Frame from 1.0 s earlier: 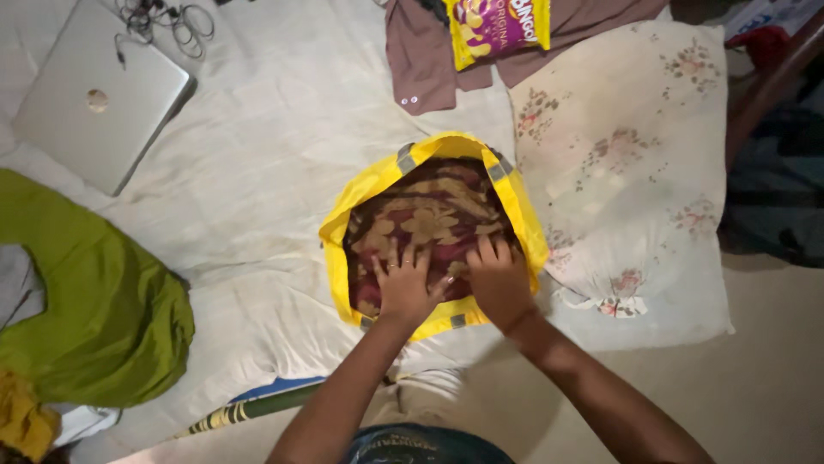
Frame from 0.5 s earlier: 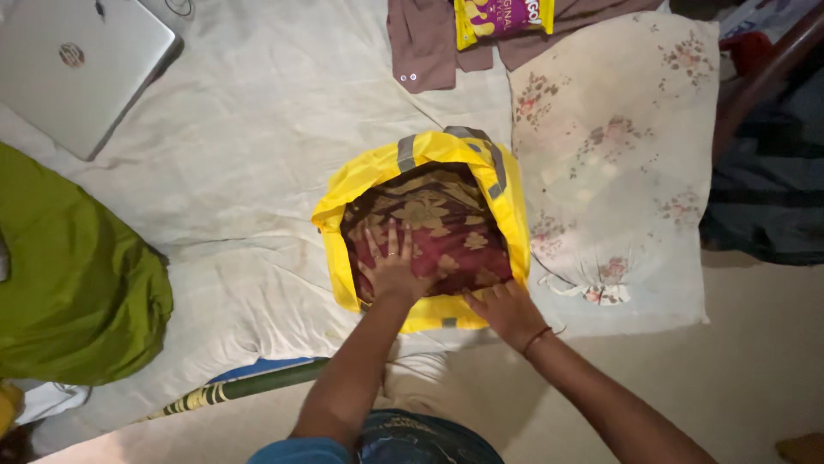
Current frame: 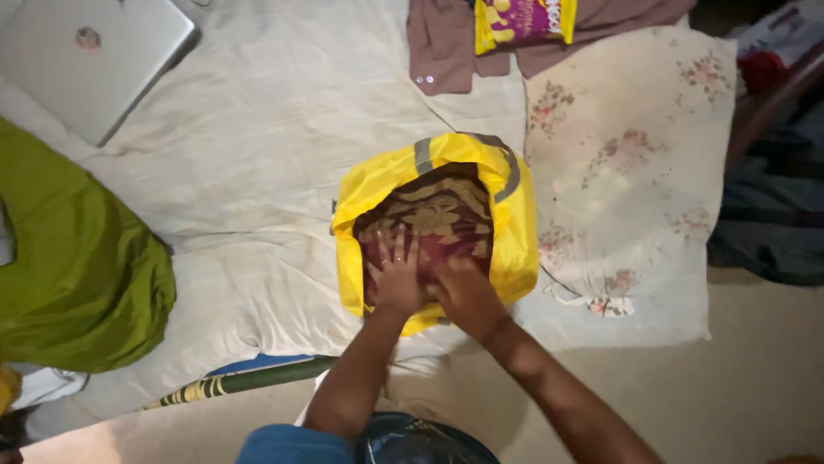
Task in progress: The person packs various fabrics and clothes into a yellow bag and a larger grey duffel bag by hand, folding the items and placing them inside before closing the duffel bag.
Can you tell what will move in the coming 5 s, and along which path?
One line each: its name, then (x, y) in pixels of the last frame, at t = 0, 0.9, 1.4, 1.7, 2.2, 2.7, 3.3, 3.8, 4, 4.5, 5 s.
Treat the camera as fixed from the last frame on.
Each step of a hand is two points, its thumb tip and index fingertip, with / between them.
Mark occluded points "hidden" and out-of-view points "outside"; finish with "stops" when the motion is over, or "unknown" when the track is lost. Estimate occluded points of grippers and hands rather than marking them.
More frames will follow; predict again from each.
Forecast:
yellow bag with grey straps: (435, 227) (434, 230) (436, 227) (439, 207) (441, 195) (433, 231) (420, 244) (393, 246) (396, 250) (404, 250) (429, 271)
maroon floral fabric: (427, 236) (432, 256) (433, 249) (434, 218) (440, 205) (431, 239) (432, 239) (444, 218) (417, 235) (399, 249) (416, 275)
left hand: (440, 287)/(414, 231) (416, 293)/(394, 267) (418, 288)/(405, 262) (425, 268)/(388, 222) (421, 221)/(397, 177) (304, 304)/(295, 265) (332, 273)/(331, 251) (323, 285)/(305, 222) (313, 275)/(291, 219) (315, 274)/(290, 218) (326, 284)/(289, 228)
right hand: (430, 293)/(424, 273) (435, 274)/(461, 208) (460, 230)/(462, 200) (448, 242)/(465, 181) (470, 210)/(491, 162) (519, 280)/(516, 248) (351, 276)/(338, 232) (353, 216)/(349, 183) (345, 281)/(335, 227) (363, 291)/(358, 242) (525, 341)/(506, 262)

